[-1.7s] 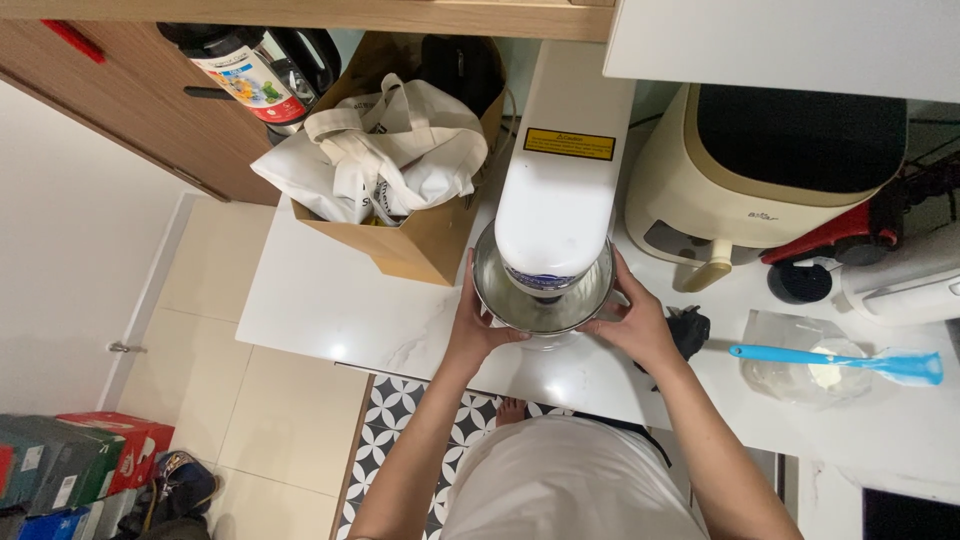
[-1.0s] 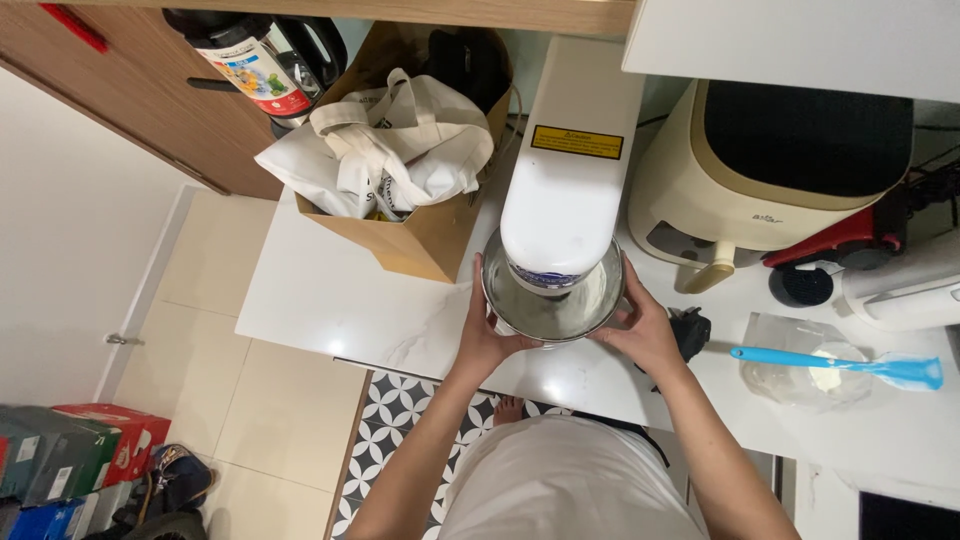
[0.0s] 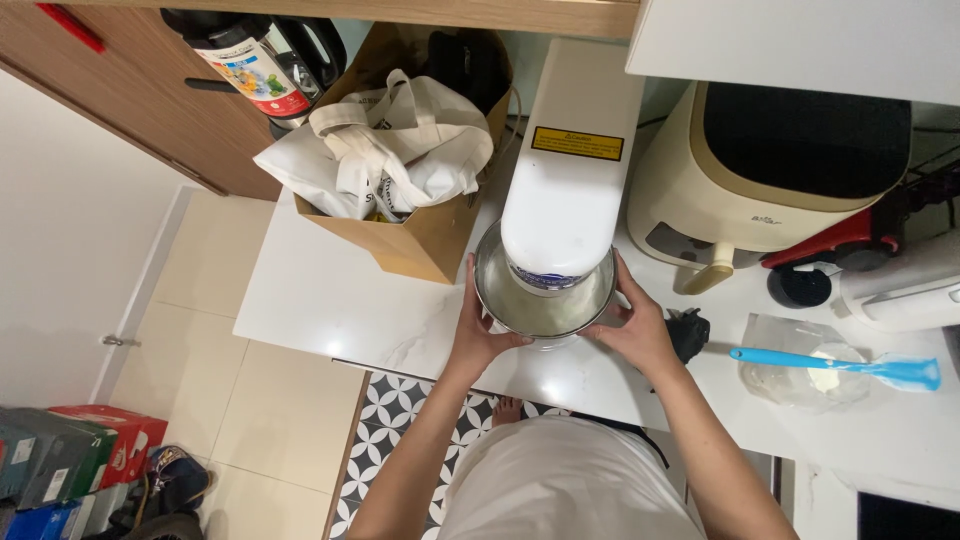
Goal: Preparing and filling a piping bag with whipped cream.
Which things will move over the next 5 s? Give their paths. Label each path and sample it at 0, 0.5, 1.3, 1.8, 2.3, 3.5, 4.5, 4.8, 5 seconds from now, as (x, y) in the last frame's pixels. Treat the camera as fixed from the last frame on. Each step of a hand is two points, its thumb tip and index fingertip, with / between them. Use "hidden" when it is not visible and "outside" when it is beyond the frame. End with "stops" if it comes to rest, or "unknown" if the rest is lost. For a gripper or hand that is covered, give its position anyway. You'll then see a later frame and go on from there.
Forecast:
left hand: (533, 344)/(470, 254) (538, 346)/(472, 255) (534, 342)/(467, 254) (543, 340)/(471, 252) (537, 351)/(468, 260) (546, 342)/(474, 253) (533, 343)/(465, 260) (521, 346)/(466, 260) (493, 333)/(467, 279)
right hand: (577, 333)/(614, 250) (579, 333)/(616, 250) (578, 331)/(613, 248) (585, 330)/(619, 250) (580, 338)/(617, 257) (589, 330)/(624, 250) (577, 332)/(615, 250) (638, 243)/(622, 243) (607, 192)/(609, 187)

